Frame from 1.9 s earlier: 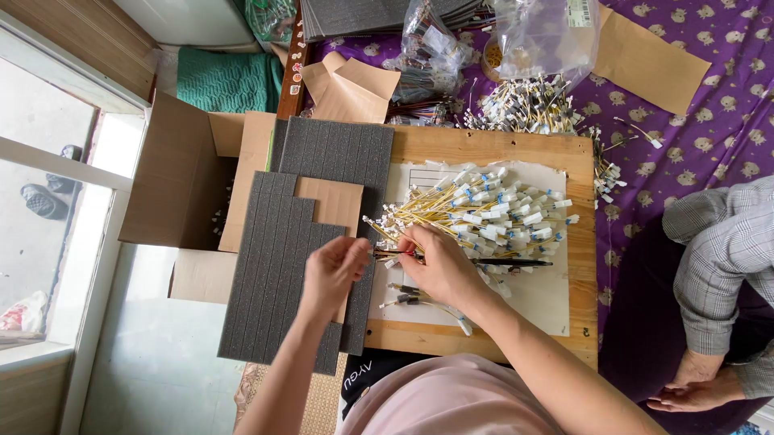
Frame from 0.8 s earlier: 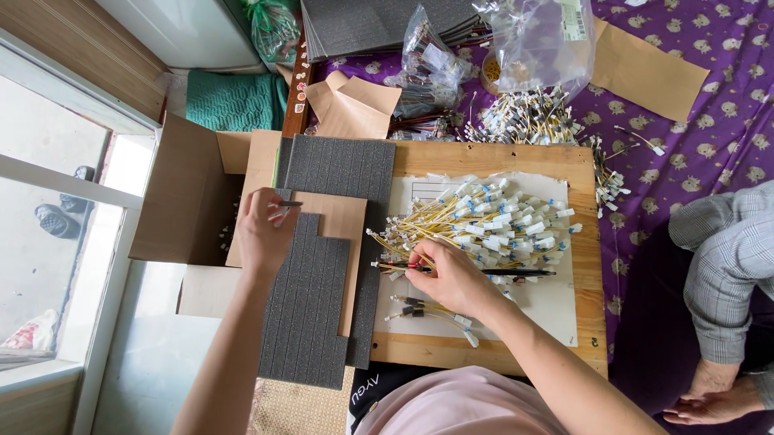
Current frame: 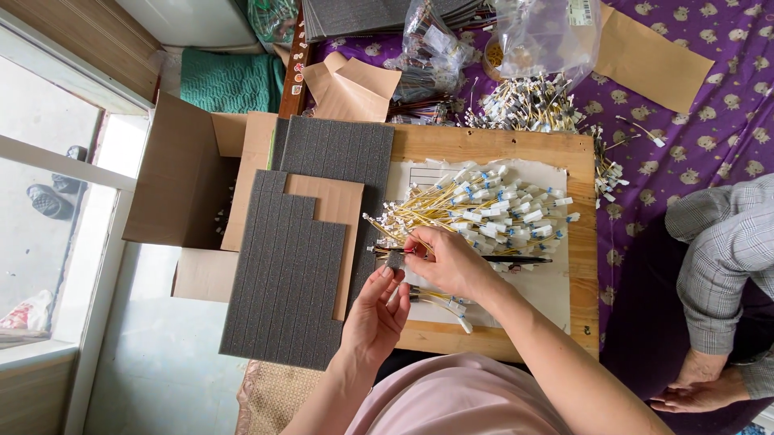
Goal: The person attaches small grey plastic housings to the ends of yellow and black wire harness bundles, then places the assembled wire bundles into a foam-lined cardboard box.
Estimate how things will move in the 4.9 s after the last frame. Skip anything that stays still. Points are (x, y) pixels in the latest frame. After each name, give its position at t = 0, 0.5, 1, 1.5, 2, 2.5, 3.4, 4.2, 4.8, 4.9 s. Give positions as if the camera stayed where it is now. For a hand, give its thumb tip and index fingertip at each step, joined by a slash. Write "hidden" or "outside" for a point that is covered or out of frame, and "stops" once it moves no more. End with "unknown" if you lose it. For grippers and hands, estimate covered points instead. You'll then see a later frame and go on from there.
small grey foam pad: (394, 260) (393, 259) (395, 252) (404, 250) (430, 263) (431, 264) (404, 279) hidden hidden hidden
yellow wire with white connectors: (404, 250) (404, 250) (404, 251) (418, 247) (438, 262) (439, 265) (417, 288) hidden hidden hidden
small grey foam pad: (340, 236) (340, 236) (340, 236) (340, 236) (340, 236) (340, 236) (340, 236) (333, 247) (387, 265) (391, 261)
yellow wire with white connectors: hidden hidden hidden hidden hidden hidden (423, 243) (401, 249) stops
left hand: (390, 273)/(386, 271) (388, 272)/(384, 270) (393, 252)/(395, 261) (371, 249)/(411, 261) (430, 276)/(421, 235) (386, 238)/(411, 230) (396, 284)/(403, 272) (334, 253)/(328, 242) (380, 277)/(377, 272) (384, 275)/(382, 273)
right hand: (407, 257)/(410, 256) (407, 257)/(410, 256) (408, 262)/(405, 251) (413, 252)/(414, 254) (441, 261)/(441, 266) (447, 270)/(444, 270) (436, 249)/(421, 240) (398, 251)/(395, 247) (408, 258)/(396, 250) (409, 259)/(396, 249)

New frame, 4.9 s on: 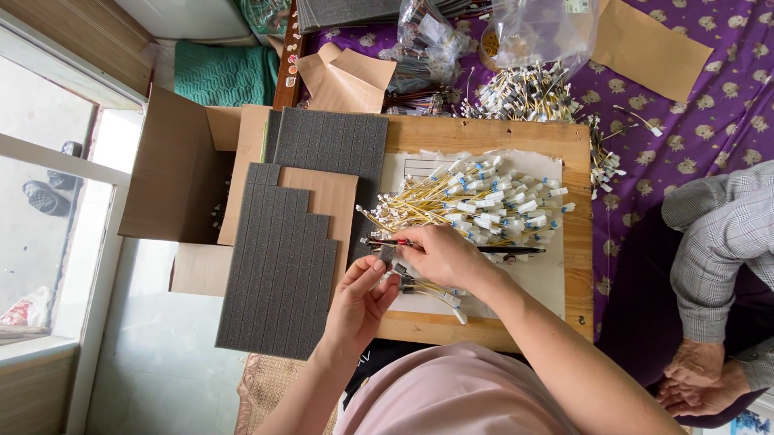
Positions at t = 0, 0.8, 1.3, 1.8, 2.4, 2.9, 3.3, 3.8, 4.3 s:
small grey foam pad: (386, 254) (389, 253) (389, 248) (392, 240) (404, 244) (423, 267) (427, 263) (433, 275) (404, 282)
yellow wire with white connectors: (400, 243) (401, 243) (401, 244) (403, 243) (416, 252) (435, 264) (438, 268) (441, 275) (427, 282)
left hand: (379, 267)/(378, 265) (385, 267)/(381, 265) (384, 263)/(381, 261) (391, 237)/(389, 250) (357, 235)/(402, 244) (426, 279)/(419, 251) (387, 238)/(413, 240) (425, 292)/(419, 236) (415, 286)/(416, 275)
right hand: (404, 251)/(391, 242) (402, 250)/(394, 243) (401, 249)/(393, 242) (405, 253)/(390, 239) (423, 256)/(417, 263) (435, 267)/(435, 271) (444, 271)/(442, 281) (442, 276)/(451, 288) (452, 240)/(448, 248)

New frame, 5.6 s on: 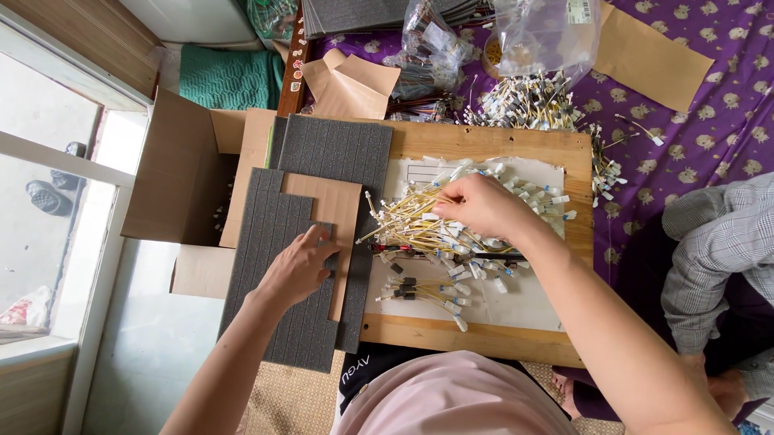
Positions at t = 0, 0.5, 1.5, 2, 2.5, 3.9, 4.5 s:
small grey foam pad: (331, 261) (325, 265) (391, 253) (395, 247) (398, 241) (399, 272) hidden
yellow wire with white connectors: (433, 201) (393, 235) (402, 244) (403, 244) (413, 238) (422, 273) hidden
left hand: (324, 274)/(335, 253) (326, 273)/(317, 264) (389, 261)/(387, 262) (393, 240)/(392, 253) (358, 238)/(407, 251) (415, 281)/(408, 257) (358, 257)/(363, 248)
right hand: (440, 211)/(446, 222) (393, 239)/(388, 244) (405, 250)/(401, 246) (409, 252)/(404, 246) (411, 249)/(419, 255) (442, 232)/(425, 248) (423, 245)/(411, 252)

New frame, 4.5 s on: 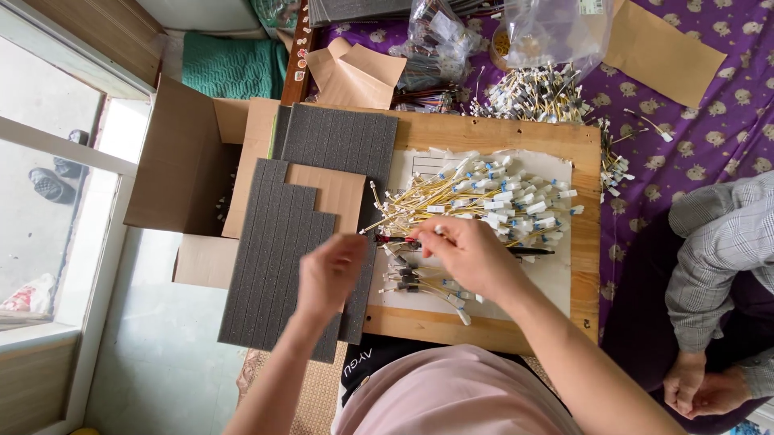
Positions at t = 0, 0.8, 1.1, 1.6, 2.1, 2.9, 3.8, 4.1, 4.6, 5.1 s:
small grey foam pad: (329, 225) (325, 223) (324, 241) (387, 254) (394, 248) (399, 242) (425, 260) (429, 265) (420, 270) hidden
yellow wire with white connectors: (415, 237) (404, 241) (403, 240) (405, 239) (406, 240) (412, 240) (437, 262) (437, 265) (439, 270) hidden
left hand: (361, 250)/(366, 241) (328, 248)/(329, 228) (327, 246)/(312, 243) (384, 267)/(379, 258) (393, 254)/(388, 254) (366, 238)/(408, 250) (403, 245)/(417, 221) (429, 285)/(425, 227) (433, 274)/(436, 253) (389, 253)/(390, 241)
right hand: (427, 240)/(415, 246) (404, 241)/(399, 222) (408, 246)/(400, 240) (409, 245)/(401, 243) (409, 244)/(402, 252) (414, 244)/(412, 247) (439, 264)/(440, 268) (437, 267)/(442, 273) (469, 228)/(464, 220) (396, 249)/(386, 249)

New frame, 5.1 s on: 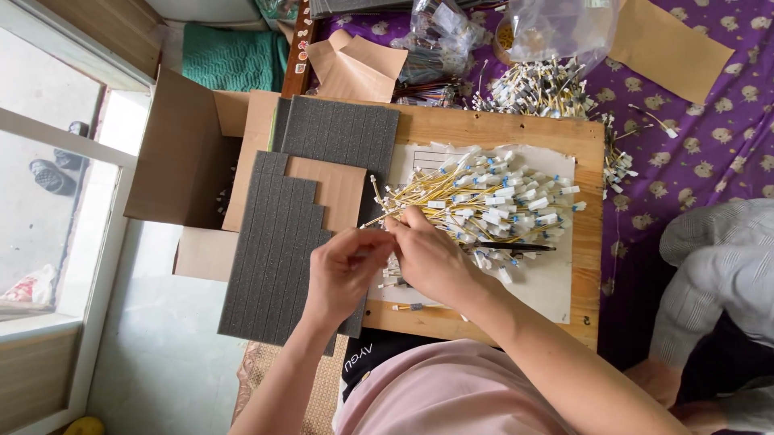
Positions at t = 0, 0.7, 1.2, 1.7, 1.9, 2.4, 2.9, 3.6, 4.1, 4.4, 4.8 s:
small grey foam pad: (310, 192) (310, 192) (308, 198) (325, 210) (366, 244) (395, 245) (401, 237) (403, 238) (419, 257) (423, 250) (431, 258)
yellow wire with white connectors: (399, 238) (399, 234) (405, 238) (402, 235) (403, 235) (405, 235) (411, 237) (418, 238) (430, 252) (434, 251) (443, 260)
left hand: (388, 249)/(389, 237) (347, 224)/(354, 219) (307, 211)/(311, 191) (318, 216)/(313, 212) (357, 252)/(356, 245) (388, 255)/(385, 256) (399, 237)/(392, 247) (359, 230)/(412, 247) (410, 249)/(417, 243) (423, 256)/(421, 234) (407, 250)/(419, 220)
right hand: (395, 245)/(385, 245) (402, 247)/(387, 228) (407, 239)/(400, 194) (409, 245)/(398, 219) (409, 243)/(396, 225) (408, 242)/(394, 228) (413, 244)/(395, 229) (415, 239)/(412, 242) (436, 253)/(433, 252) (442, 255)/(437, 255) (442, 265)/(444, 269)

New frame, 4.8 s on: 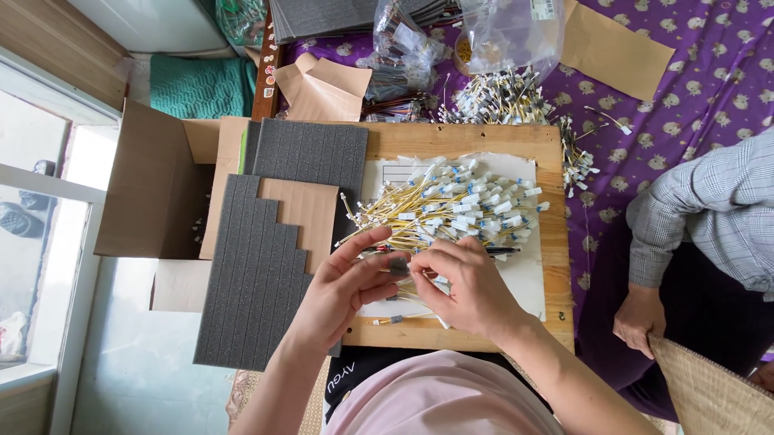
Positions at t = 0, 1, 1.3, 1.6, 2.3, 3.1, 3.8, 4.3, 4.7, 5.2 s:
small grey foam pad: (399, 267) (397, 288) (385, 286) hidden hidden hidden hidden hidden hidden hidden
yellow wire with white connectors: (411, 268) (416, 290) (405, 286) hidden hidden hidden hidden hidden hidden hidden
small grey foam pad: (254, 187) (254, 187) (254, 187) (254, 187) (254, 187) (244, 194) (279, 210) (364, 262) (365, 258) (365, 256)
yellow wire with white connectors: hidden hidden hidden (421, 216) (452, 194) (359, 236) (372, 245) stops
left hand: (375, 262)/(386, 231) (396, 293)/(408, 277) (376, 286)/(385, 275) (372, 279)/(381, 271) (241, 202)/(251, 168) (249, 202)/(244, 189) (279, 224)/(274, 213) (362, 273)/(359, 270) (366, 265)/(360, 268) (364, 263)/(362, 265)
right hand: (410, 273)/(412, 277) (448, 236)/(453, 241) (451, 233)/(452, 235) (427, 224)/(429, 230) (441, 189)/(437, 176) (351, 247)/(344, 239) (373, 254)/(365, 250) (376, 254)/(374, 253) stops

